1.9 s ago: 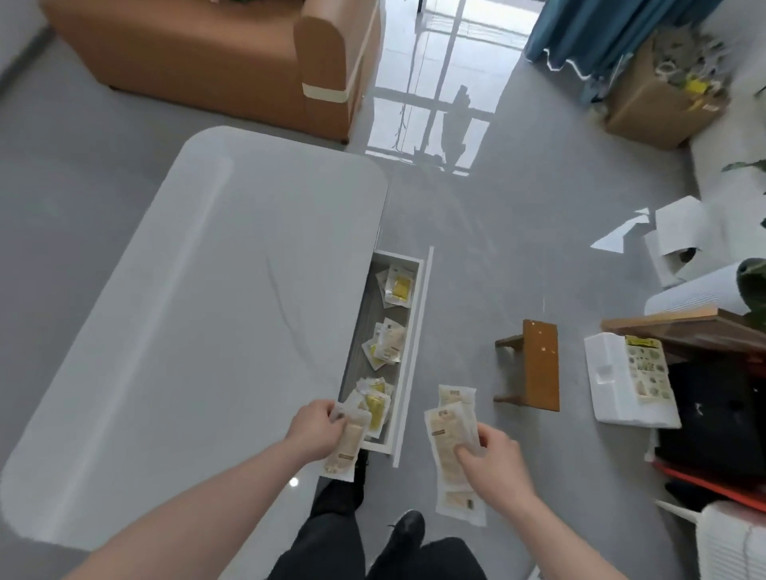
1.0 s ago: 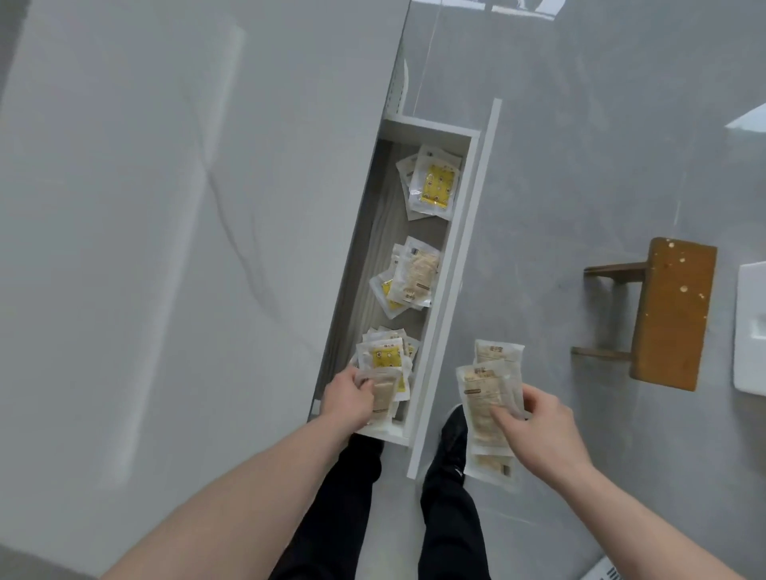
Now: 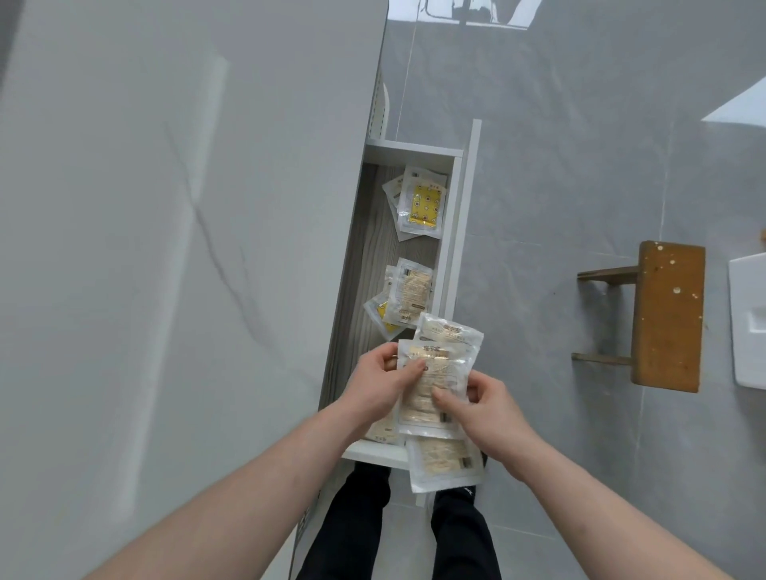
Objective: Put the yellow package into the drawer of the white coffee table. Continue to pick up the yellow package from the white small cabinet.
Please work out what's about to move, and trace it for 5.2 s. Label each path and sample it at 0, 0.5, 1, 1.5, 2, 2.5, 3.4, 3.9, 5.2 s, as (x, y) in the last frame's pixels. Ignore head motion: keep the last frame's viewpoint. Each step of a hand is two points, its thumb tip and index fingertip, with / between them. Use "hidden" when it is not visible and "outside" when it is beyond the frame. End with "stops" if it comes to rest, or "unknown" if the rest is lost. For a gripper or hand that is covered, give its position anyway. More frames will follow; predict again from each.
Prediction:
pair of beige snack packets: (432, 380) (390, 324) (409, 269) (409, 269) (409, 269) (409, 269) (409, 269) (409, 269) hidden
clear beige snack packet: (444, 458) (460, 418) (460, 388) (426, 311) (423, 204) (423, 204) (423, 204) (423, 204) hidden
left hand: (423, 361)/(422, 352) (380, 302)/(367, 299) (387, 326)/(388, 303) (404, 319)/(406, 318) (400, 243)/(380, 232) (297, 446)/(307, 406) outside unknown
right hand: (433, 389)/(433, 378) (455, 376)/(460, 362) (461, 341)/(466, 330) (455, 286)/(463, 267) (476, 346)/(475, 329) (469, 449)/(476, 392) outside unknown

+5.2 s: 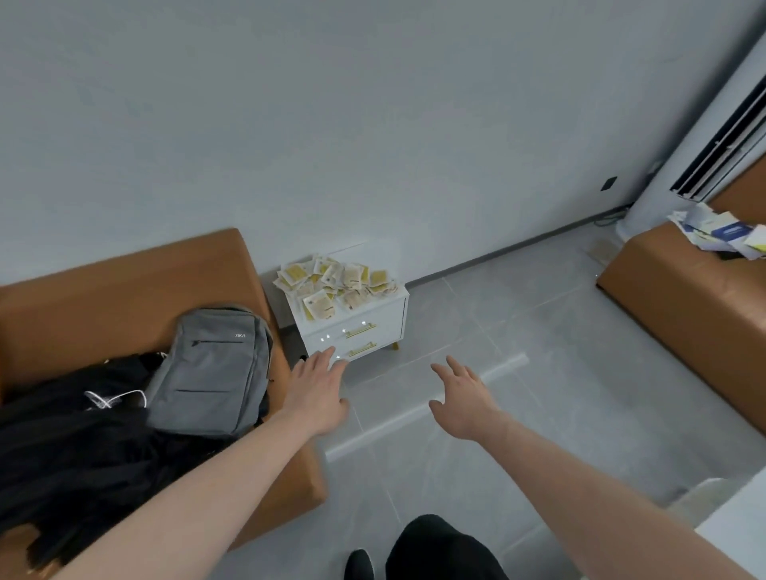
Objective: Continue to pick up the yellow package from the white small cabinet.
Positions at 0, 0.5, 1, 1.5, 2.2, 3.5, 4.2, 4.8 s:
stack of beige snack packets: (352, 276) (352, 276) (352, 276) (352, 276) (350, 272) (341, 265) (341, 265) (323, 259)
stack of yellow packets: (378, 279) (378, 279) (378, 279) (378, 279) (378, 279) (378, 275) (364, 272) (365, 267)
left hand: (343, 397)/(344, 357) (341, 302)/(339, 279) (334, 264)/(329, 252) (345, 260)/(339, 255) (353, 277)/(341, 275) (343, 266)/(337, 267) (343, 269)/(338, 268) (324, 265)/(316, 256)
right hand: (434, 399)/(437, 361) (418, 297)/(419, 276) (398, 256)/(399, 243) (385, 254)/(389, 247) (389, 281)/(390, 276) (377, 280)/(384, 279) (360, 275)/(366, 274) (364, 268)/(371, 267)

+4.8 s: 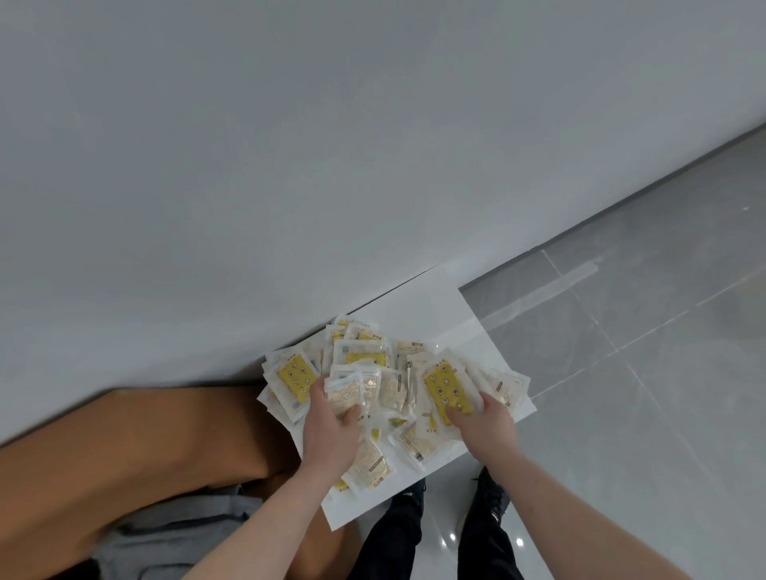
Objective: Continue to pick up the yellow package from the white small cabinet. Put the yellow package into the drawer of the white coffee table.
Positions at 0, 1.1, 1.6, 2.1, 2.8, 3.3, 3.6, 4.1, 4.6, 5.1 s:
stack of beige snack packets: (349, 393) (447, 494) outside outside hidden hidden hidden hidden hidden hidden
stack of yellow packets: (446, 390) outside outside hidden hidden hidden hidden hidden hidden hidden
left hand: (354, 406)/(333, 376) (471, 544)/(443, 450) outside outside unknown
right hand: (447, 404)/(463, 394) outside outside unknown

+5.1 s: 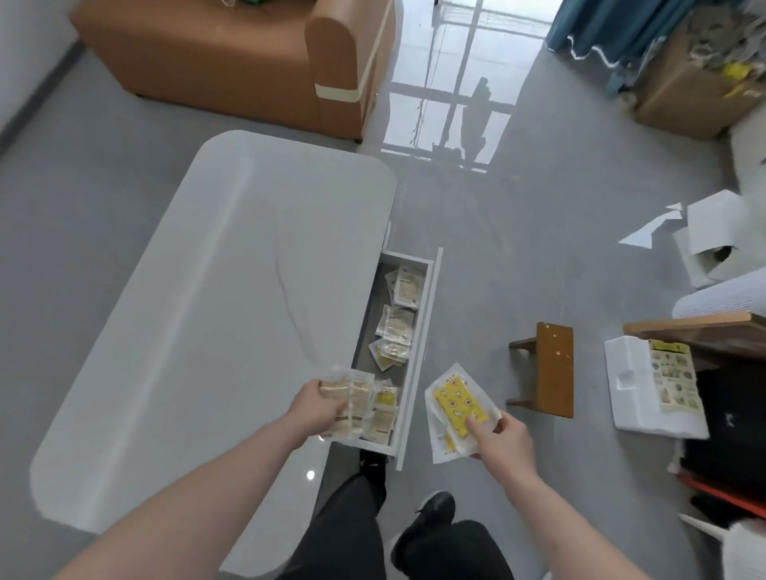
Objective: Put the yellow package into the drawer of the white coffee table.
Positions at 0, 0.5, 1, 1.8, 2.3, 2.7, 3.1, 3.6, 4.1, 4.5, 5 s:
stack of beige snack packets: (347, 404) (376, 414) (383, 399) stops
stack of yellow packets: (460, 408) (448, 386) (446, 384) (433, 391) (437, 380) (431, 359) (419, 310) (418, 304) (399, 326) stops
left hand: (347, 401)/(340, 392) (376, 405)/(371, 399) (386, 398)/(384, 389) (365, 410)/(366, 406) (398, 342)/(386, 331) (357, 322)/(342, 291) (350, 333)/(335, 296) (348, 335)/(334, 296) (350, 334)/(335, 295) (345, 337)/(341, 324) (329, 459)/(326, 416)
right hand: (468, 417)/(469, 414) (454, 385)/(454, 384) (451, 383)/(451, 382) (439, 388)/(439, 386) (443, 378)/(443, 377) (436, 358)/(436, 356) (424, 311)/(424, 312) (425, 300)/(419, 306) (402, 353)/(404, 351) (414, 375)/(422, 352) (414, 485)/(418, 432)

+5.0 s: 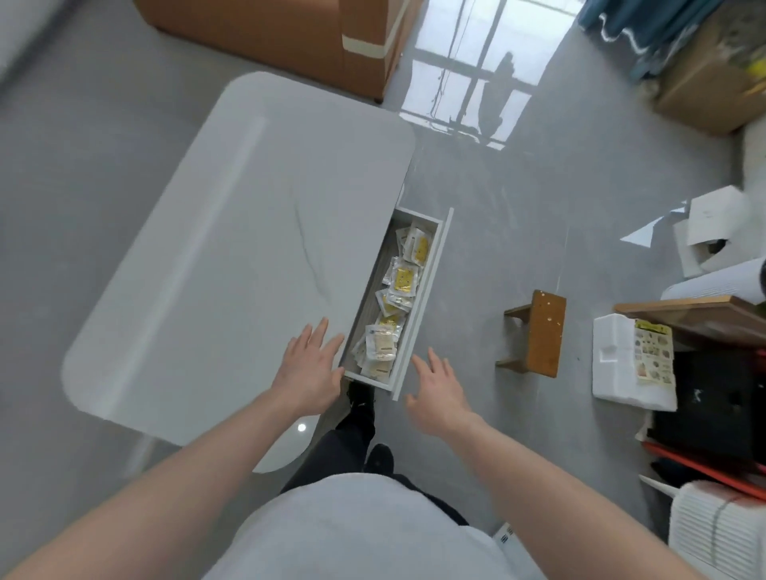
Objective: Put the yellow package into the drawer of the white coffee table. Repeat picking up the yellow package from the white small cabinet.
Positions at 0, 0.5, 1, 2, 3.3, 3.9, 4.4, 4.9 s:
left hand: (340, 362)/(338, 329) (240, 477)/(227, 426) outside outside outside outside outside outside
right hand: (412, 392)/(418, 352) (340, 474)/(349, 417) (54, 554)/(60, 487) outside outside outside outside outside

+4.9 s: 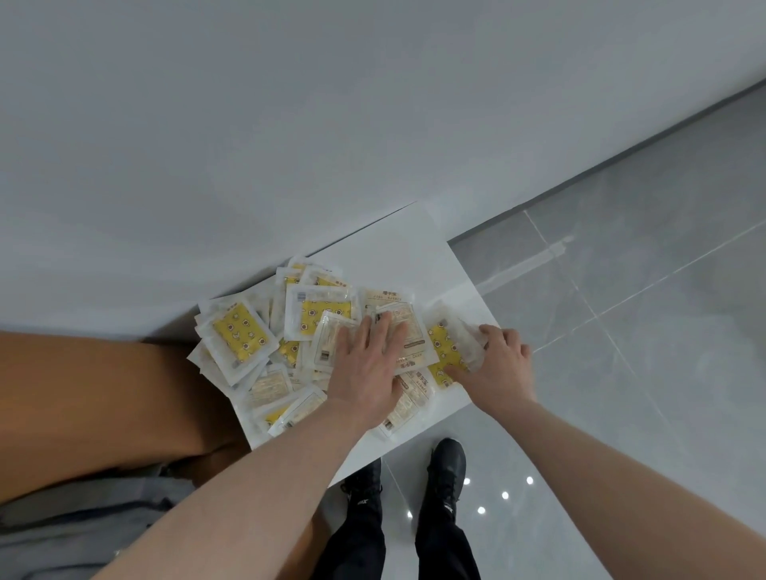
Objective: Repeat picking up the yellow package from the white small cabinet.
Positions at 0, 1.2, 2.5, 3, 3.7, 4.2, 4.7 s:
small bunch of beige packets: (405, 401) (392, 376) (361, 409) (357, 486) (404, 445) outside outside
fanned bunch of yellow packets: (449, 350) (468, 358) (493, 371) (652, 563) outside outside hidden
left hand: (399, 375)/(399, 320) (419, 402)/(381, 362) (368, 432)/(366, 405) (358, 551)/(341, 494) (360, 496)/(386, 404) outside unknown
right hand: (447, 368)/(482, 331) (467, 359)/(488, 348) (499, 382)/(498, 374) outside/(676, 577) outside outside unknown

